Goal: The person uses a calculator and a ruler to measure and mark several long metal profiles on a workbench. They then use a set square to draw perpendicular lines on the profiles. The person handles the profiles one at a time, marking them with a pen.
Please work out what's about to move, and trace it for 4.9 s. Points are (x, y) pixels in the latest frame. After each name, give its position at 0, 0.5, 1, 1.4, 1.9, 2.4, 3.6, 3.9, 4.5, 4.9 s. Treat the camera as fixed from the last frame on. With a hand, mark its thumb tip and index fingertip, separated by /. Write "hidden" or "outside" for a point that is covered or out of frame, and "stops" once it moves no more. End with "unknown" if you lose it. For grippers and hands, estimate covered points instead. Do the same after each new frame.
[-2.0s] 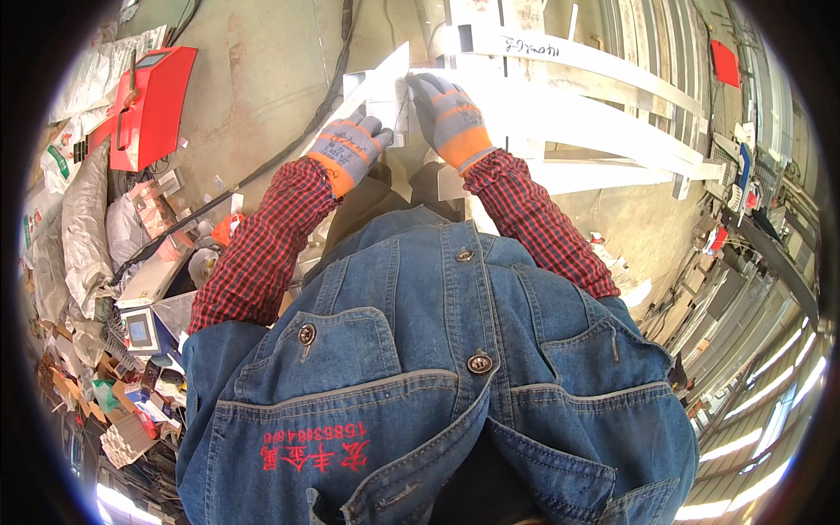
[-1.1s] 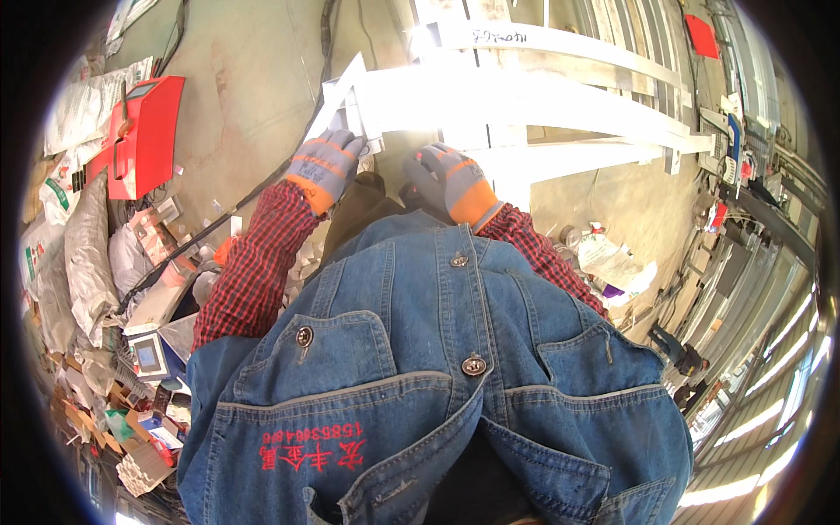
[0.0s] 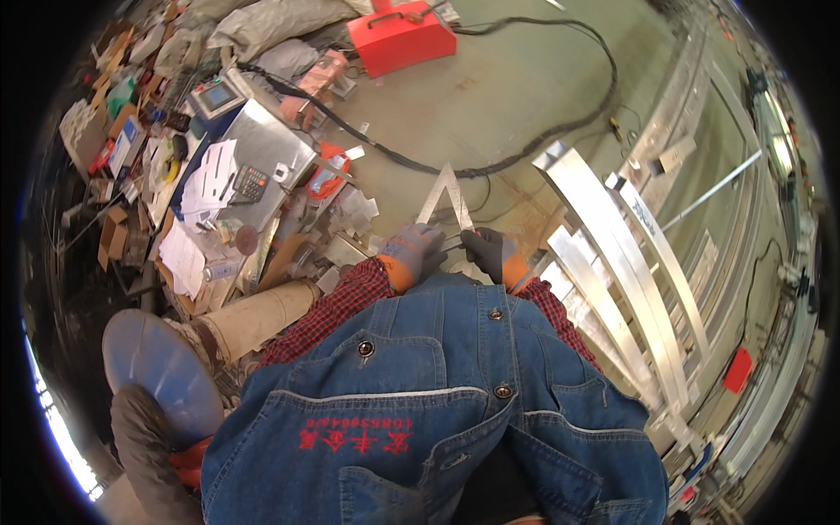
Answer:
metal triangular set square: (445, 205) (270, 142) (243, 135) (228, 141) stops
left hand: (442, 258)/(441, 234) (307, 160)/(305, 162) (280, 139)/(274, 146) (316, 135)/(318, 132) (275, 169)/(278, 167) (212, 238)/(211, 246) (565, 300)/(647, 308) (679, 300)/(736, 306) (513, 40)/(524, 45) (525, 23)/(534, 27)
right hand: (463, 233)/(464, 250) (411, 182)/(412, 189) (387, 155)/(396, 163) (350, 133)/(355, 135) (307, 140)/(314, 139) (360, 141)/(372, 139) (463, 218)/(464, 220) (474, 221)/(476, 225) (553, 124)/(549, 133) (589, 107)/(587, 119)

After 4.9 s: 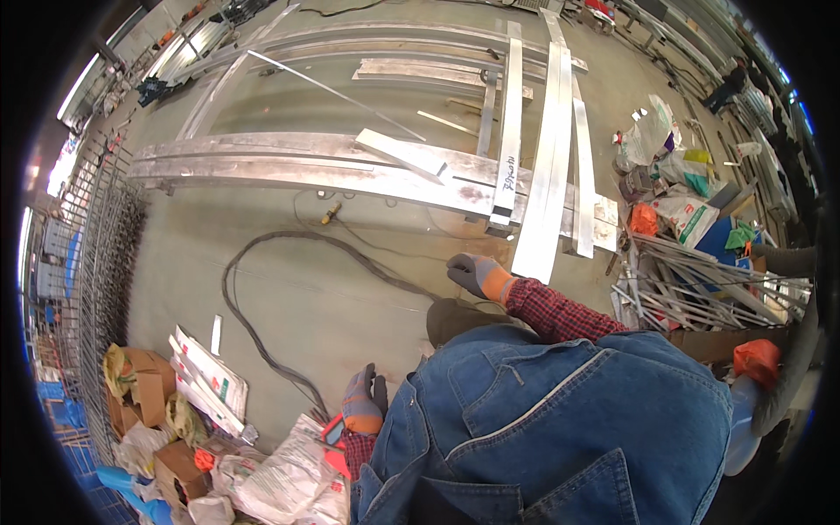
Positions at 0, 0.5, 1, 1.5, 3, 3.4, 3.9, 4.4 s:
short aluminium tube offcut: (400, 155) (400, 155) (396, 157) (504, 158) hidden hidden hidden hidden
left hand: (380, 378)/(371, 366) (334, 306)/(329, 295) (314, 254)/(316, 245) (332, 198)/(340, 190) (386, 251)/(403, 245) (419, 273)/(433, 275) (454, 316)/(465, 311) (442, 373)/(439, 358)
right hand: (450, 272)/(451, 266) (422, 207)/(443, 180) (420, 181)/(429, 166) (484, 210)/(511, 220) (512, 400)/(514, 414) (434, 484)/(423, 502) outside outside

